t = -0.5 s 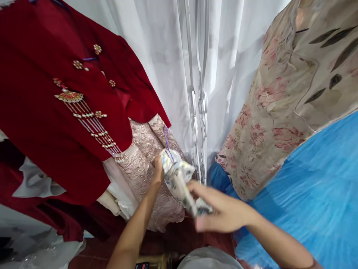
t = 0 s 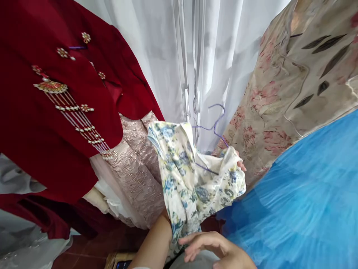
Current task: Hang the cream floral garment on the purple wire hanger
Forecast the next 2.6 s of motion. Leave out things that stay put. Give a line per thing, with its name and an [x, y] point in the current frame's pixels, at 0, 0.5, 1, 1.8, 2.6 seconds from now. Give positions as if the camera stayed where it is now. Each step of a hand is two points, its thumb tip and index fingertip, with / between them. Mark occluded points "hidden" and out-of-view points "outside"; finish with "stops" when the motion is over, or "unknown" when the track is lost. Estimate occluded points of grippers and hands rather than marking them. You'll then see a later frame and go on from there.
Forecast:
cream floral garment: [180, 180] [187, 180] [184, 171] [195, 174] [194, 178]
right hand: outside/[186, 254] [201, 207]/[195, 204] [184, 182]/[186, 184] [189, 177]/[191, 186] [196, 146]/[196, 152]

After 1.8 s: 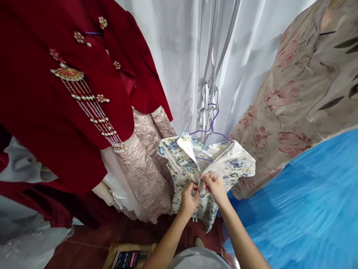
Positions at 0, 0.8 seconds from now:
left hand: [199, 189]/[198, 192] [206, 144]/[210, 143]
right hand: [201, 174]/[202, 183] [214, 143]/[212, 149]

